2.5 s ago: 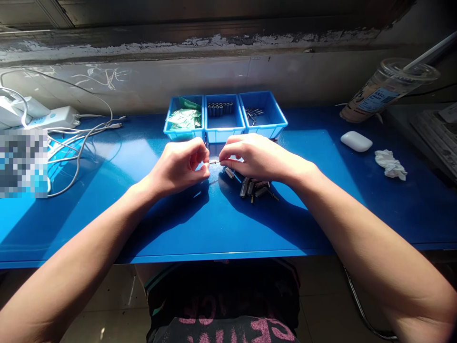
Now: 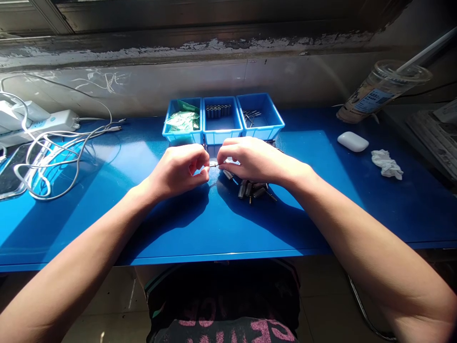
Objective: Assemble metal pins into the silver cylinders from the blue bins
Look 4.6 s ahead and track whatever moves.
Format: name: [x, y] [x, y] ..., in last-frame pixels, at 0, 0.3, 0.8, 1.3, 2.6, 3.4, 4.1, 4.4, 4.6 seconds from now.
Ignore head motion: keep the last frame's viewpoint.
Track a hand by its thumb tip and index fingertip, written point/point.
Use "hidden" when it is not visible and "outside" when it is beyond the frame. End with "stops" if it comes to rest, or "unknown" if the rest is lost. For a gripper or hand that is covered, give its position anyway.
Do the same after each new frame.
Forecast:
thin metal pin: [214, 165] [213, 165] [214, 165] [214, 165] [212, 166] [213, 166] [218, 165] [218, 161] [220, 147]
left hand: [204, 168]/[205, 170] [204, 168]/[205, 170] [204, 168]/[205, 170] [205, 168]/[205, 170] [205, 168]/[205, 169] [205, 169]/[206, 170] [213, 169]/[207, 166] [211, 165]/[207, 166] [210, 164]/[208, 165]
right hand: [223, 165]/[220, 168] [223, 164]/[221, 168] [223, 164]/[221, 168] [224, 164]/[221, 169] [221, 164]/[216, 169] [220, 165]/[218, 167] [222, 163]/[222, 164] [222, 157]/[222, 159] [227, 146]/[222, 148]

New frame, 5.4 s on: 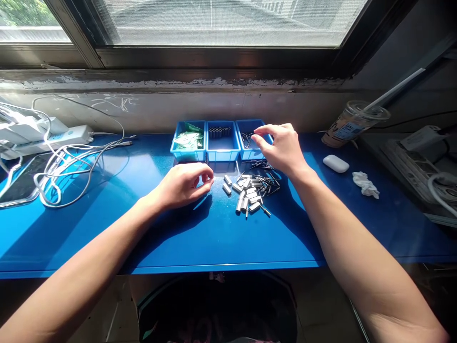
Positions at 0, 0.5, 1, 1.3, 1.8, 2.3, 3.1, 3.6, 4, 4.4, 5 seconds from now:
thin metal pin: hidden hidden hidden hidden hidden [238, 169] [224, 174] [224, 168] [245, 128] hidden hidden
right hand: [254, 135]/[253, 136] [249, 164]/[235, 167] [248, 171]/[238, 175] [249, 173]/[239, 174] [252, 176]/[243, 174] [243, 170]/[233, 167] [227, 172]/[225, 174] [227, 165]/[227, 169] [249, 136]/[246, 134] [252, 137]/[250, 137] [234, 167]/[235, 165]

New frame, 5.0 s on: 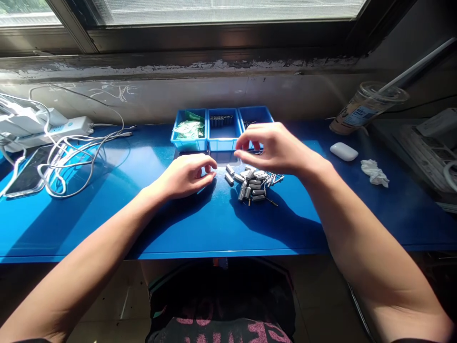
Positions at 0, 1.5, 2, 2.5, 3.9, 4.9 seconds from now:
right hand: [237, 155]/[237, 153] [227, 189]/[225, 178] [227, 189]/[225, 179] [226, 182]/[227, 172] [229, 125]/[228, 124] [229, 109]/[225, 106]

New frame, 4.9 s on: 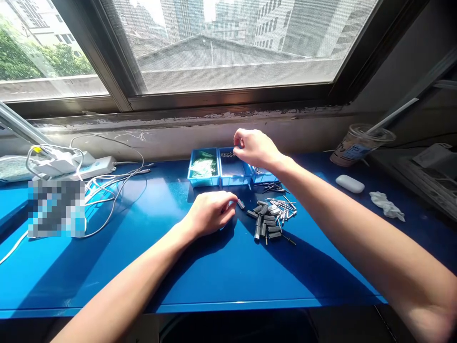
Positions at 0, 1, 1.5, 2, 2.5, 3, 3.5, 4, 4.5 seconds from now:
thin metal pin: hidden hidden hidden hidden hidden [255, 192] [242, 201] stops
right hand: [239, 151]/[236, 148] [260, 203]/[249, 209] [271, 204]/[252, 204] [268, 201]/[257, 199] [273, 201]/[263, 199] [256, 192]/[251, 191] [243, 202]/[242, 199] [247, 202]/[241, 196] [247, 206]/[237, 198]

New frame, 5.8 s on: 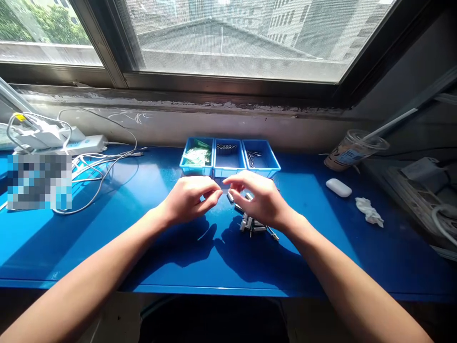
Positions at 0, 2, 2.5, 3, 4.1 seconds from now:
right hand: [232, 191]/[225, 186] [229, 197]/[226, 191] [228, 199]/[225, 192] [228, 195]/[222, 194] [237, 190]/[232, 187]

